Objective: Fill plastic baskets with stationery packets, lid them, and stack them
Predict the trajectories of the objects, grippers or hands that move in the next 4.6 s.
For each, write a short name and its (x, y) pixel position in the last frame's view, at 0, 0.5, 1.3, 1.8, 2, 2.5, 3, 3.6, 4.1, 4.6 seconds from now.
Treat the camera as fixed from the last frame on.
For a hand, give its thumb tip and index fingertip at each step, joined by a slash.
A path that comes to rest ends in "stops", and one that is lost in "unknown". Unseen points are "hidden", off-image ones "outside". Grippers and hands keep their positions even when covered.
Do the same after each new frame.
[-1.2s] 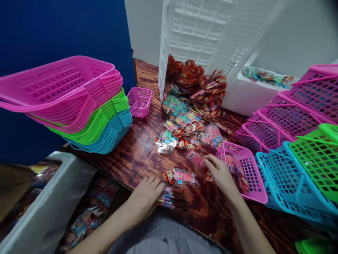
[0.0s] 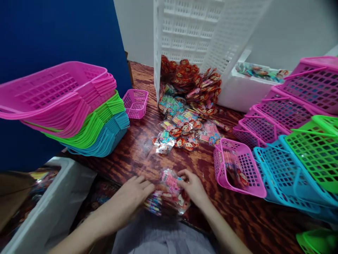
stack of multicolored stationery packets: (158, 202) (168, 197) (172, 185) (170, 180) (171, 182) (171, 179) (170, 185) (170, 186) stops
pink doll stationery packet: (172, 183) (172, 173) hidden hidden hidden hidden hidden hidden hidden hidden
yellow stationery packet: hidden hidden (168, 125) (168, 125) (168, 125) (167, 122) (179, 161) (181, 167) (189, 163) (196, 156)
left hand: (144, 200)/(153, 198) (155, 191)/(166, 187) (162, 192)/(171, 175) (165, 185)/(168, 175) (164, 187)/(170, 176) (163, 188)/(174, 166) (158, 191)/(173, 175) stops
right hand: (179, 180)/(178, 175) (181, 177)/(179, 177) (179, 121)/(181, 119) (173, 153)/(168, 150) (171, 170)/(168, 169) (166, 124)/(166, 124) (183, 162)/(179, 156) (188, 167)/(189, 165) (192, 169)/(188, 161) (199, 154)/(197, 151)

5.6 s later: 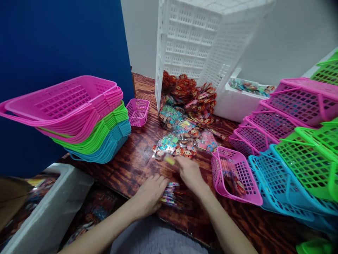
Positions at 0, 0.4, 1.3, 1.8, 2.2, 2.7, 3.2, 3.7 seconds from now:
stack of multicolored stationery packets: (172, 195) (170, 201) (175, 195) (175, 196) (173, 198) (175, 194) stops
yellow stationery packet: (172, 162) (168, 185) hidden hidden hidden hidden hidden hidden
yellow and blue stationery packet: (187, 128) (187, 128) (187, 123) (177, 154) (175, 180) hidden hidden hidden
left hand: (157, 201)/(170, 184) (161, 207)/(172, 189) (166, 208)/(173, 182) (165, 206)/(174, 185) (163, 206)/(174, 189) (166, 206)/(175, 185) (166, 204)/(177, 180) (161, 197)/(176, 179)
right hand: (179, 164)/(173, 163) (172, 187)/(169, 186) (183, 129)/(184, 128) (178, 162)/(178, 156) (179, 182)/(172, 180) (165, 142)/(169, 144) (174, 147)/(172, 137) (170, 197)/(167, 178)

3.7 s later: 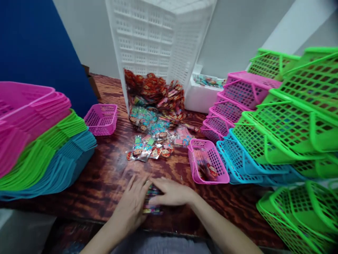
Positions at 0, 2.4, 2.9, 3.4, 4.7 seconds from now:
stack of multicolored stationery packets: (153, 199) (205, 158) (206, 155) (204, 157) (204, 160)
left hand: (141, 207)/(153, 183) (213, 152)/(212, 153) (215, 164)/(218, 161) (206, 168)/(206, 162) (152, 148)/(149, 140)
right hand: (148, 205)/(145, 185) (220, 159)/(213, 154) (206, 158)/(201, 151) (217, 162)/(208, 152) (155, 129)/(160, 122)

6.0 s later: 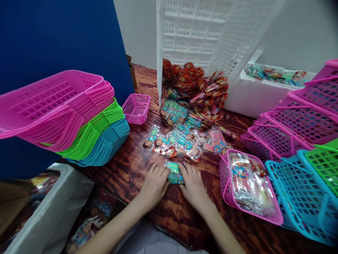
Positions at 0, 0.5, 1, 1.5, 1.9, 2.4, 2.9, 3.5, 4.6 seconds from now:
stack of teal stationery packets: (174, 174) (175, 186) (175, 180) (170, 194) (167, 201) (162, 200) (163, 207) (167, 204) (167, 210)
green doll stationery packet: hidden hidden hidden (170, 173) (178, 171) (170, 179) (164, 193) hidden hidden
teal doll stationery packet: hidden hidden (188, 163) (198, 168) stops
left hand: (167, 180)/(172, 172) (165, 184)/(165, 160) (165, 184)/(174, 171) (156, 195)/(166, 189) (152, 202)/(158, 200) (153, 201)/(167, 193) (151, 200)/(164, 185) (159, 201)/(160, 203) (156, 208)/(162, 207)
right hand: (185, 182)/(178, 166) (184, 179)/(180, 174) (189, 173)/(184, 164) (181, 175)/(179, 165) (180, 179)/(180, 177) (174, 184)/(170, 182) (170, 194)/(165, 196) (155, 148)/(160, 142) (168, 181)/(171, 184)

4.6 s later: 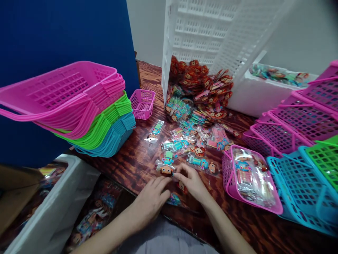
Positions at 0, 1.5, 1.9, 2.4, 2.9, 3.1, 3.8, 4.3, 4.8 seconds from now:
stack of teal stationery packets: (174, 200) (178, 180) (172, 185) (177, 195) (175, 206) (175, 213) (175, 203) (173, 198) (173, 202)
yellow and pink stationery packets: hidden (190, 147) (197, 144) (185, 179) (180, 194) (180, 195) (175, 188) (201, 181) (202, 182)
left hand: (163, 198)/(169, 197) (163, 184)/(171, 181) (159, 189)/(167, 184) (166, 194)/(173, 194) (162, 202)/(174, 199) (157, 205)/(174, 203) (161, 199)/(176, 196) (158, 198)/(171, 194) (160, 199)/(173, 193)
right hand: (175, 173)/(178, 176) (188, 142)/(192, 139) (198, 143)/(202, 140) (199, 179)/(194, 182) (195, 198)/(187, 192) (195, 198)/(187, 195) (185, 193)/(180, 184) (201, 182)/(196, 181) (203, 183)/(197, 184)

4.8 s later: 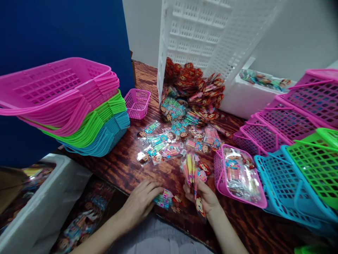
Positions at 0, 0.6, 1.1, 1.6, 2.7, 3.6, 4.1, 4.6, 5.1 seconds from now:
stack of teal stationery packets: (165, 200) (167, 207) (170, 204) (170, 205) (174, 198) (193, 197) (285, 205) (248, 170) (235, 171)
yellow and pink stationery packets: (193, 180) (171, 189) (171, 189) (171, 187) hidden hidden hidden hidden hidden
pink plastic basket with packets: (240, 176) (240, 176) (240, 176) (240, 176) (240, 176) (240, 176) (234, 170) (232, 176) (233, 176)
left hand: (153, 197)/(165, 191) (154, 204)/(167, 200) (154, 201)/(170, 197) (158, 203)/(171, 198) (163, 199)/(171, 193) (178, 200)/(197, 184) (248, 170)/(252, 170) (235, 177)/(241, 173) (223, 166)/(229, 172)
right hand: (194, 180)/(189, 182) (182, 194)/(183, 189) (186, 194)/(185, 193) (176, 196)/(174, 186) (180, 174)/(177, 173) (192, 218)/(201, 177) (301, 198)/(287, 184) (255, 161)/(249, 162) (249, 162)/(248, 160)

